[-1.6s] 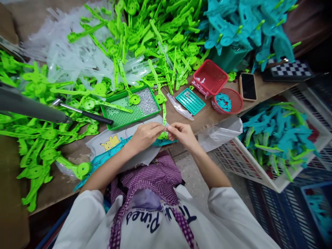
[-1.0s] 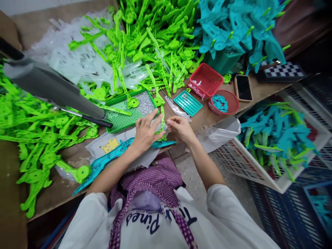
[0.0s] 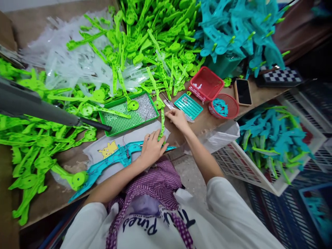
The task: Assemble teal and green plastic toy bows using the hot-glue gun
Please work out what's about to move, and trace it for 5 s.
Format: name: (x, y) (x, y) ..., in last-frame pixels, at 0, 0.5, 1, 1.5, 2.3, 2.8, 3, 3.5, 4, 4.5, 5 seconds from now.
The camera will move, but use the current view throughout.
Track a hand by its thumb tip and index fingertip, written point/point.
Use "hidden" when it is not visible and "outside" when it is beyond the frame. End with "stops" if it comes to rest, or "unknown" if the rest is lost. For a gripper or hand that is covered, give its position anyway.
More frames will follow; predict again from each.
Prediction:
left hand: (167, 143)/(165, 136) (167, 144)/(166, 138) (166, 145)/(166, 139) (166, 110)/(165, 110) (159, 131)/(161, 130) (161, 131)/(161, 132) (165, 130)/(163, 131) stops

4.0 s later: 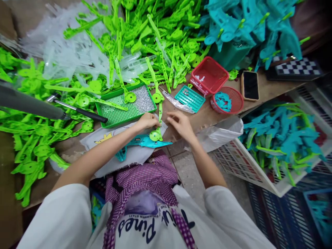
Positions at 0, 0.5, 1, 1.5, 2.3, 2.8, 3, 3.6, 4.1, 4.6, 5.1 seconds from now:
left hand: (160, 125)/(158, 125) (160, 126)/(158, 124) (161, 126)/(158, 124) (160, 125)/(158, 124) (160, 125)/(163, 115) (159, 124)/(163, 117) (160, 124)/(163, 118) (160, 125)/(163, 116) (160, 125)/(163, 121) (160, 125)/(164, 120) (159, 125)/(162, 118)
right hand: (166, 116)/(164, 112) (160, 123)/(162, 123) (163, 120)/(160, 116) (164, 121)/(159, 118) (166, 120)/(160, 116) (163, 114)/(161, 112) (162, 114)/(163, 113) (161, 112)/(161, 113) (163, 113)/(161, 112) (163, 115)/(162, 110) (161, 120)/(158, 116)

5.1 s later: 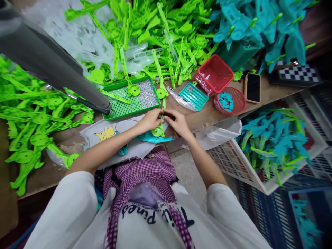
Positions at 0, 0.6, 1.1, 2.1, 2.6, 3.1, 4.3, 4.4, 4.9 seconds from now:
left hand: (162, 121)/(164, 115) (156, 129)/(159, 130) (153, 135)/(158, 134) (142, 139)/(150, 134) (142, 138)/(150, 139) (142, 133)/(146, 135) (140, 129)/(147, 129) (146, 124)/(152, 124) (159, 126)/(164, 121)
right hand: (165, 116)/(161, 112) (163, 118)/(160, 115) (160, 120)/(159, 115) (161, 120)/(159, 116) (159, 126)/(156, 122) (148, 139)/(147, 137) (173, 105)/(169, 103) (178, 102)/(176, 99) (182, 106)/(181, 103)

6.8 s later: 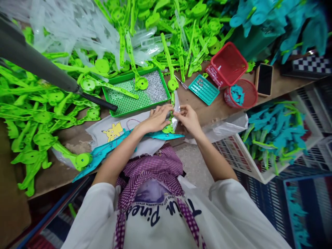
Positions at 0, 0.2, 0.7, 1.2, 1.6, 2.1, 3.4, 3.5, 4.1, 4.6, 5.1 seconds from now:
green bow limb cover with disc: (172, 73) (172, 73) (172, 73) (172, 73) (168, 66) (184, 81) (173, 108) (173, 108) (172, 117) stops
left hand: (169, 122)/(175, 111) (169, 122)/(176, 108) (169, 121)/(176, 106) (169, 121)/(177, 113) (169, 122)/(176, 112) (169, 121)/(176, 112) (168, 119)/(173, 107) (167, 116)/(172, 108) (168, 121)/(172, 115) (173, 126)/(172, 116) (172, 125)/(167, 124)
right hand: (173, 112)/(177, 109) (171, 113)/(177, 111) (177, 100)/(174, 92) (176, 100)/(170, 95) (171, 70)/(171, 67) (183, 73)/(177, 75) (173, 112)/(174, 109) (173, 112)/(174, 109) (173, 97)/(170, 88) (173, 99)/(170, 89) (172, 97)/(169, 91)

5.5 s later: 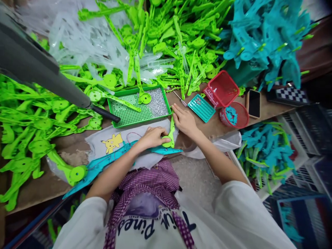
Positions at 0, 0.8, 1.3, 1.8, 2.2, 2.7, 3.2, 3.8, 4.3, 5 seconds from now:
grey electric screwdriver: (36, 66) (36, 66) (36, 66) (65, 50) (140, 55) (149, 61) (151, 61) (208, 77) (203, 74) (219, 51)
green bow limb cover with disc: (172, 133) (172, 131) (172, 132) (169, 138) (167, 144) (166, 145) (166, 144) (171, 131) stops
right hand: (173, 113)/(171, 105) (175, 110)/(172, 104) (173, 111)/(172, 104) (32, 93)/(40, 67) (106, 56)/(111, 72) (125, 63)/(123, 75) (128, 65)/(122, 73) (208, 80)/(186, 83) (198, 77)/(177, 73) (190, 67)/(155, 71)

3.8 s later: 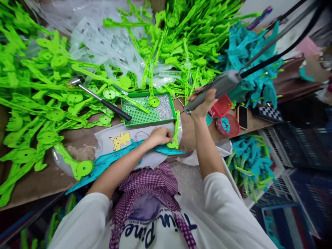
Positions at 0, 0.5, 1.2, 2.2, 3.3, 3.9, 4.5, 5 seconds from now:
grey electric screwdriver: (214, 90) (207, 87) (223, 71) (160, 70) (237, 113) (218, 134) (217, 133) (157, 70)
green bow limb cover with disc: (176, 133) (176, 133) (176, 133) (172, 144) (176, 135) (177, 134) (176, 134) (173, 145)
right hand: (218, 91)/(196, 92) (208, 88)/(188, 83) (207, 79)/(172, 78) (155, 68)/(146, 76) (245, 115)/(203, 111) (224, 148)/(197, 133) (224, 145)/(197, 137) (149, 68)/(142, 77)

